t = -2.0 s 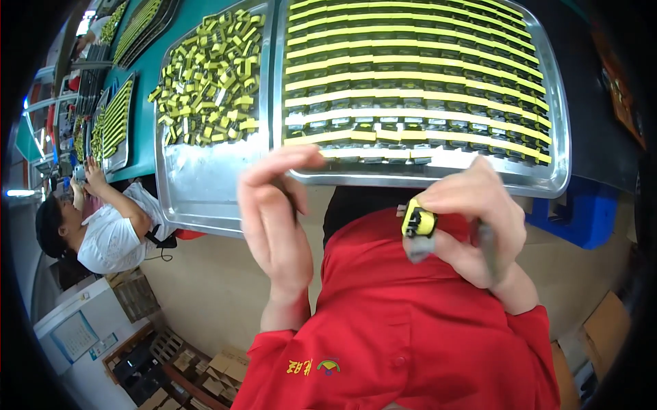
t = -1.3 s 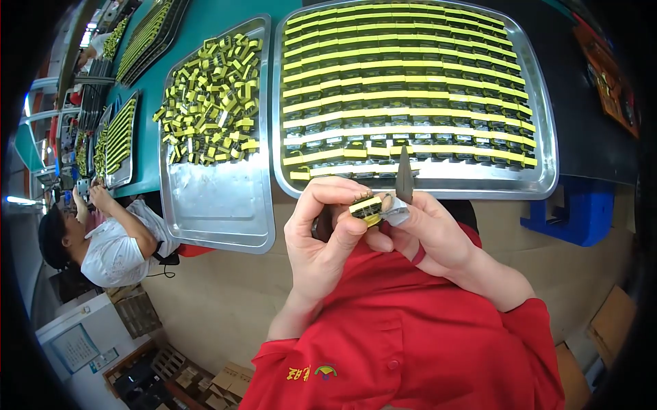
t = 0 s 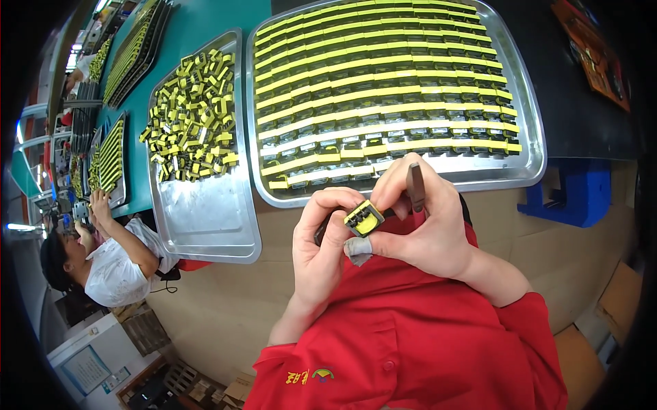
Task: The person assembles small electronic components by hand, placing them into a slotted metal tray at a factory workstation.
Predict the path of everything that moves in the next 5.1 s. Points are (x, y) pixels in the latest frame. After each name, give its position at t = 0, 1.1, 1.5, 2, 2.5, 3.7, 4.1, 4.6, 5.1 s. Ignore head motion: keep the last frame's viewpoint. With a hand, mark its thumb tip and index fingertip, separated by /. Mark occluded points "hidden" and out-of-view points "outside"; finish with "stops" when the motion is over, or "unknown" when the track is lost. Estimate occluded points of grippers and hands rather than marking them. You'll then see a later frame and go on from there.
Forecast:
pliers with red handles: (416, 189) (395, 202) (392, 223) (377, 210) (380, 210) (382, 222) (395, 215) (393, 220) (443, 217)
dark brown square plate: (322, 231) (325, 235) (322, 247) (322, 248) (327, 251) (346, 258) (336, 253) (324, 247) (310, 241)
yellow and black transformer: (363, 219) (354, 217) (324, 208) (327, 210) (329, 219) (357, 232) (352, 228) (351, 228) (343, 224)
left hand: (342, 215)/(354, 206) (335, 231)/(348, 198) (295, 212)/(337, 177) (291, 209)/(333, 176) (300, 215)/(337, 189) (338, 217)/(368, 217) (328, 212)/(357, 211) (325, 216)/(353, 212) (329, 234)/(349, 196)
right hand: (359, 242)/(389, 208) (366, 232)/(379, 214) (394, 208)/(380, 199) (399, 205)/(383, 189) (407, 202)/(385, 185) (400, 197)/(375, 179) (411, 191)/(380, 173) (414, 194)/(387, 179) (418, 211)/(397, 201)

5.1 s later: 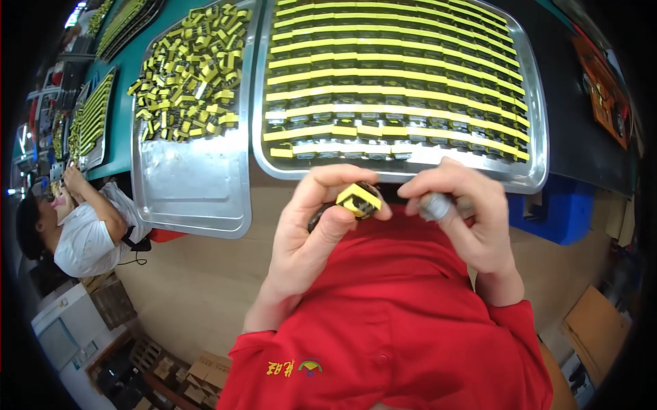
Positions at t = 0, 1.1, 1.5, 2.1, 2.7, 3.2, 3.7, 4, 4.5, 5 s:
pliers with red handles: (458, 208) (422, 204) (403, 235) (393, 233) (384, 227) (380, 238) (452, 181) (446, 183) (434, 183) (482, 195)
dark brown square plate: (319, 216) (331, 206) (336, 208) (335, 209) (329, 209) (315, 213) (328, 232) (336, 242) (347, 258) (316, 223)
yellow and black transformer: (358, 201) (370, 211) (367, 211) (358, 216) (350, 213) (352, 219) (415, 241) (421, 254) (404, 249) (413, 233)
left hand: (346, 209)/(365, 172) (254, 154)/(346, 108) (249, 169)/(358, 113) (253, 196)/(359, 123) (244, 187)/(337, 118) (325, 184)/(349, 132) (405, 250)/(418, 221) (413, 266)/(431, 239) (397, 252)/(414, 233) (286, 210)/(327, 130)
right hand: (432, 199)/(414, 185) (379, 228)/(376, 192) (382, 216)/(370, 193) (364, 226)/(366, 198) (365, 222)/(359, 198) (365, 225)/(363, 203) (436, 261)/(407, 202) (436, 262)/(407, 217) (428, 259)/(395, 215) (412, 262)/(414, 210)

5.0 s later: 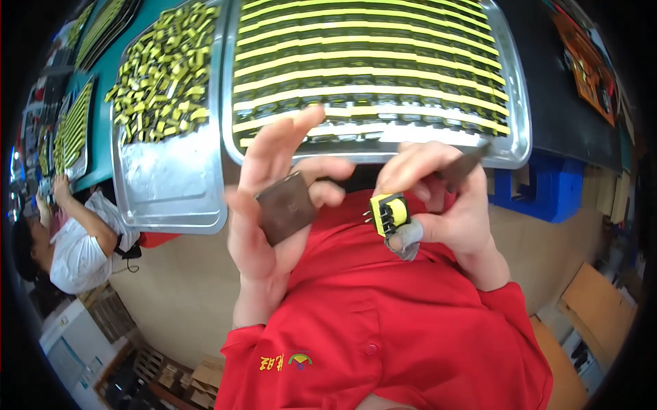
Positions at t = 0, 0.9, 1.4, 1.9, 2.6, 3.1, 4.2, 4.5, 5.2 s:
pliers with red handles: (460, 169) (425, 185) (382, 218) (344, 240) (432, 155) (431, 152) (413, 212) (388, 206) (383, 228)
dark brown square plate: (284, 208) (320, 204) (310, 209) (317, 189) hidden hidden hidden hidden hidden
yellow and black transformer: (389, 213) (351, 199) (333, 206) (330, 207) (412, 134) (403, 130) (396, 131) stops
left hand: (252, 196)/(291, 113) (218, 159)/(322, 90) (217, 191)/(308, 97) (262, 181)/(278, 104) (371, 149)/(369, 122) (205, 123)/(200, 109) (124, 80)/(120, 74) (124, 114)/(124, 107) (227, 213)/(244, 178)
right hand: (391, 243)/(389, 189) (370, 214)/(364, 180) (355, 211)/(349, 185) (344, 224)/(344, 196) (434, 158)/(425, 128) (438, 158)/(423, 126) (418, 206)/(399, 186) (392, 196)/(373, 179) (380, 216)/(351, 207)

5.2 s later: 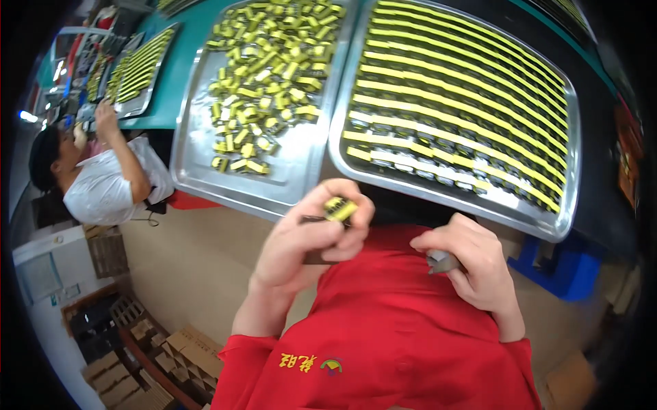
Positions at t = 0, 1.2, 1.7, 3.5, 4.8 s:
pliers with red handles: (445, 264) (455, 239) (438, 251) (509, 244) (446, 284)
dark brown square plate: hidden (400, 237) (388, 249) (401, 238) (424, 245)
yellow and black transformer: (340, 210) (427, 230) (419, 241) (459, 253) (421, 252)
left hand: (331, 213)/(350, 186) (431, 241)/(441, 211) (419, 248)/(428, 227) (356, 176)/(433, 156) (354, 224)/(455, 165)
right hand: (442, 253)/(427, 240) (473, 244)/(461, 222) (459, 250)/(453, 229) (450, 274)/(464, 238) (428, 258)/(435, 239)

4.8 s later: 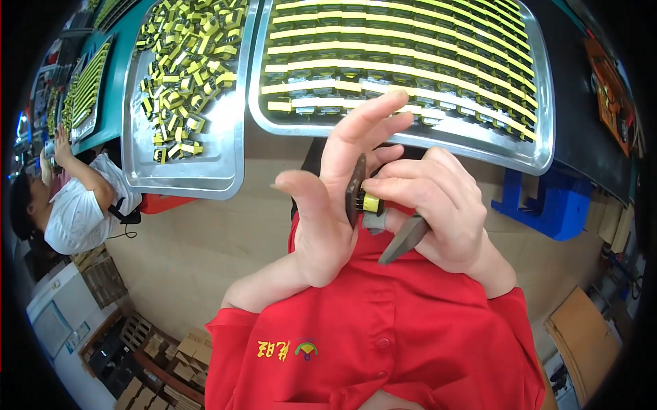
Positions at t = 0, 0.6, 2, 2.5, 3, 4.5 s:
pliers with red handles: (407, 237) (439, 239) (499, 178) (441, 200) (439, 181) (476, 165)
dark brown square plate: (355, 191) (361, 186) hidden (213, 189) (344, 226) (343, 192)
yellow and black transformer: (372, 203) (401, 178) (453, 122) stops
yellow and black transformer: hidden hidden (178, 151) (249, 160) (396, 177) (415, 198)
left hand: (245, 178)/(388, 93) (391, 186)/(382, 123) (184, 164)/(170, 150) (250, 174)/(237, 151) (369, 180)/(387, 157) (386, 205)/(396, 145)
right hand: (380, 208)/(381, 183) (417, 195)/(422, 175) (479, 166)/(472, 139) (431, 193)/(417, 172) (404, 194)/(404, 150) (420, 219)/(422, 180)

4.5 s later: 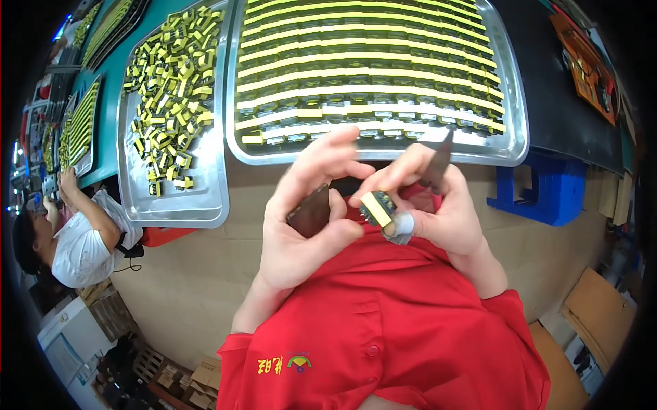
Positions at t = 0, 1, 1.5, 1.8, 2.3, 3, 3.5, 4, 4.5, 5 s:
pliers with red handles: (436, 168) (392, 247) (417, 235) (447, 195) (482, 149) (473, 190) (426, 159) (417, 194) (385, 252) (395, 232)
dark brown square plate: (310, 212) (319, 214) (321, 196) (348, 194) (290, 209) (213, 229) (262, 216) (318, 201) (315, 210) (317, 200)
yellow and black transformer: (378, 209) (345, 215) (372, 197) (396, 184) (455, 133) (433, 130) stops
yellow and black transformer: (155, 189) (155, 189) (155, 189) (155, 189) (155, 189) (217, 199) (368, 196) (354, 201) (348, 209) (345, 202)
left hand: (352, 219)/(352, 163) (229, 202)/(342, 113) (342, 185)/(321, 128) (393, 198)/(365, 122) (167, 196)/(152, 185) (179, 208)/(217, 181) (308, 174)/(348, 137) (237, 145)/(339, 102) (231, 191)/(343, 108) (237, 174)/(348, 106)
right hand: (387, 228)/(386, 190) (369, 215)/(353, 198) (380, 207)/(385, 190) (415, 192)/(418, 165) (467, 148)/(464, 124) (428, 189)/(413, 172) (379, 211)/(369, 176) (367, 219)/(363, 188) (374, 211)/(358, 196) (367, 207)/(354, 190)

